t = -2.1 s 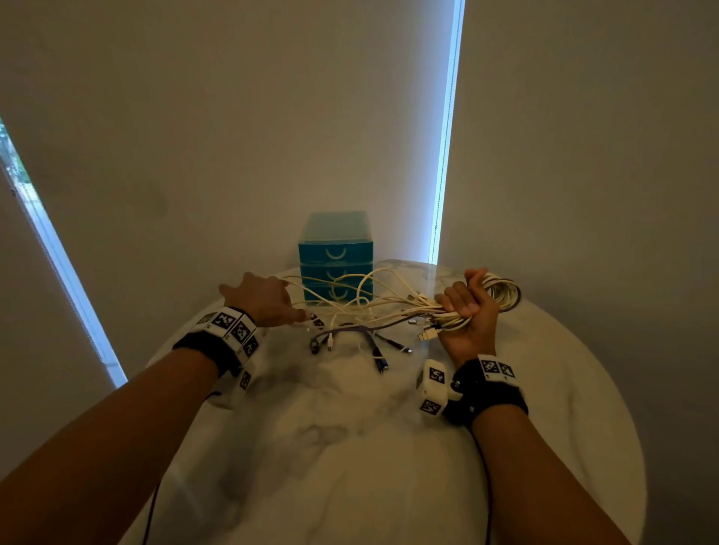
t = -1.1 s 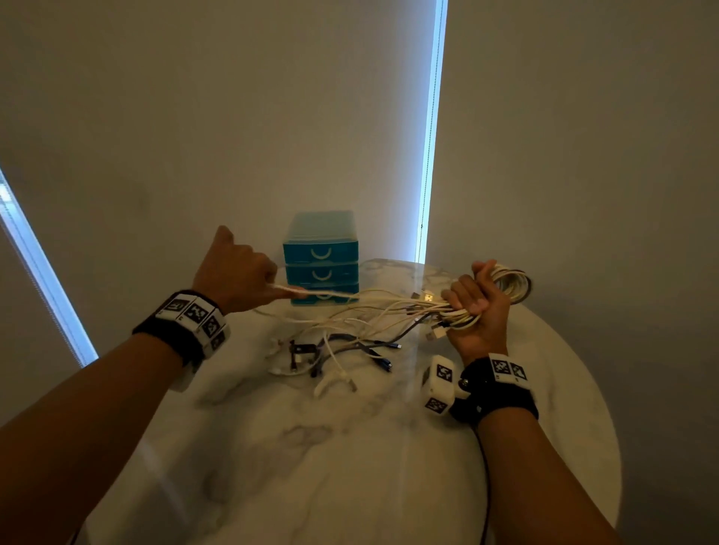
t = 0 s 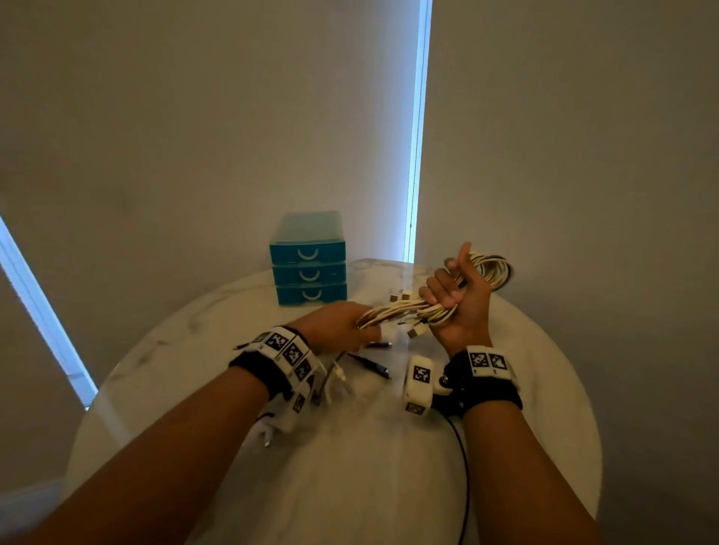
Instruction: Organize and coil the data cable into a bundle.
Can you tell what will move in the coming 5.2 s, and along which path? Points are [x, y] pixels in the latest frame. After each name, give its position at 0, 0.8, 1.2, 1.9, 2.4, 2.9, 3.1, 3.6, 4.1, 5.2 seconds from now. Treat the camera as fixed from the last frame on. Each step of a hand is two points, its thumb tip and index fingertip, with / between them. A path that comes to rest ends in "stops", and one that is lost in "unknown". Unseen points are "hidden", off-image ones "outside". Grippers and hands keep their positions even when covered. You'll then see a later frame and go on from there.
bundle of data cables: [447, 301] [438, 300] [400, 305] [344, 343] [345, 338] [365, 333] [375, 330] [367, 331] [380, 321] [372, 316]
left hand: [385, 334]/[381, 334] [371, 313]/[347, 340] [382, 324]/[341, 347] [344, 289]/[325, 330] [335, 298]/[344, 286] [363, 286]/[365, 277] [364, 287]/[369, 275] [336, 286]/[344, 283] [360, 312]/[364, 290] [356, 294]/[370, 277]
right hand: [463, 246]/[450, 270] [423, 263]/[432, 281] [382, 254]/[390, 296] [333, 276]/[316, 336] [332, 355]/[333, 348] [352, 340]/[351, 337] [363, 331]/[354, 324] [348, 305]/[335, 332] [385, 281]/[365, 309] [350, 275]/[349, 313]

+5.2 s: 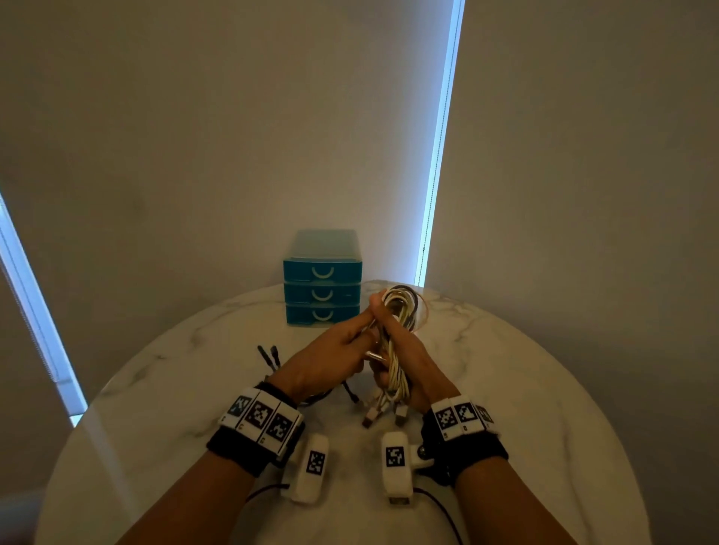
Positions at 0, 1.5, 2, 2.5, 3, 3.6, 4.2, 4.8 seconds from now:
bundle of data cables: [394, 346] [411, 344] [412, 341] [397, 335] [405, 340] [402, 335] [358, 356] [370, 354]
left hand: [378, 322]/[393, 303] [359, 324]/[360, 346] [390, 326]/[367, 298] [369, 355]/[371, 348] [373, 348]/[374, 349] [375, 351]/[361, 366] [351, 352]/[337, 370] [347, 303]/[353, 316]
right hand: [373, 300]/[368, 341] [407, 316]/[404, 324] [415, 307]/[409, 320] [390, 306]/[384, 317] [405, 304]/[397, 318] [380, 297]/[398, 335] [320, 384]/[320, 363] [344, 346]/[338, 336]

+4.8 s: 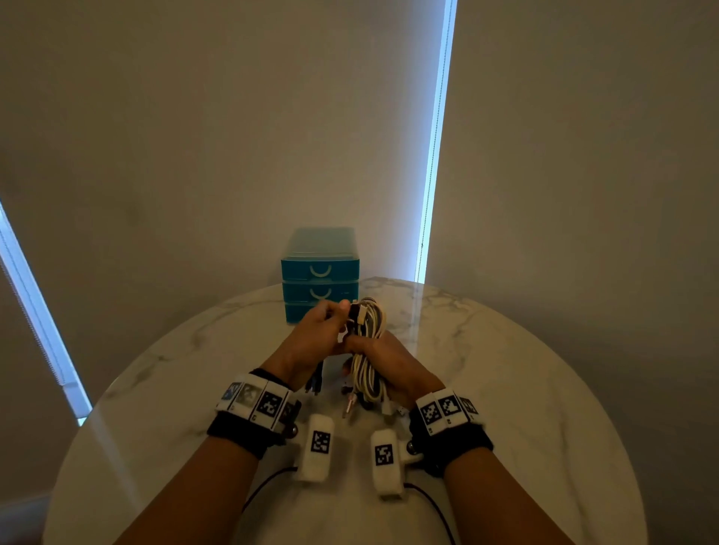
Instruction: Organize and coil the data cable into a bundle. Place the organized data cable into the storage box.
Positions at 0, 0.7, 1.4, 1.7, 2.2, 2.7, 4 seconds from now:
bundle of data cables: [367, 351] [374, 352] [372, 325] [378, 325] [382, 327] [446, 247] [379, 295]
teal three-drawer storage box: [321, 274] [321, 274] [330, 272] [337, 282] [322, 292] [326, 299] [313, 312]
left hand: [343, 300]/[351, 314] [374, 261]/[373, 281] [325, 306]/[318, 270] [338, 268]/[328, 283] [296, 285]/[317, 258] [332, 283]/[330, 265] [341, 275]/[331, 259]
right hand: [341, 343]/[335, 334] [345, 346]/[344, 344] [365, 312]/[353, 304] [371, 309]/[361, 304] [373, 309]/[366, 301] [425, 251]/[421, 259] [347, 282]/[357, 292]

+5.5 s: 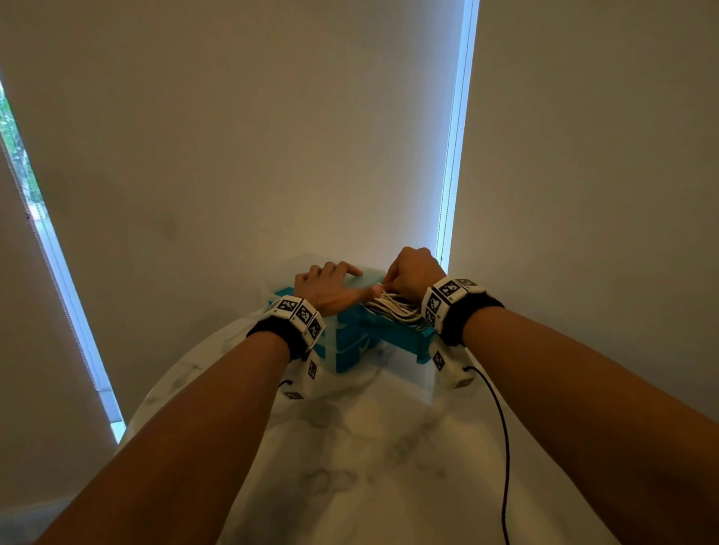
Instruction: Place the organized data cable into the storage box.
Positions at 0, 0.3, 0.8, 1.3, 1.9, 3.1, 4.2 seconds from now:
bundle of data cables: [395, 307] [391, 309] [386, 308] [378, 301] [376, 302] [357, 305] [361, 295]
left hand: [376, 288]/[356, 271] [376, 290]/[356, 272] [374, 291]/[357, 276] [365, 287]/[361, 267] [366, 293]/[363, 271] [367, 284]/[363, 275] [363, 317]/[367, 279]
right hand: [384, 287]/[389, 284] [375, 289]/[387, 290] [376, 293]/[376, 291] [366, 328]/[380, 287] [409, 376]/[380, 293] [358, 349]/[357, 288] [369, 316]/[375, 280]

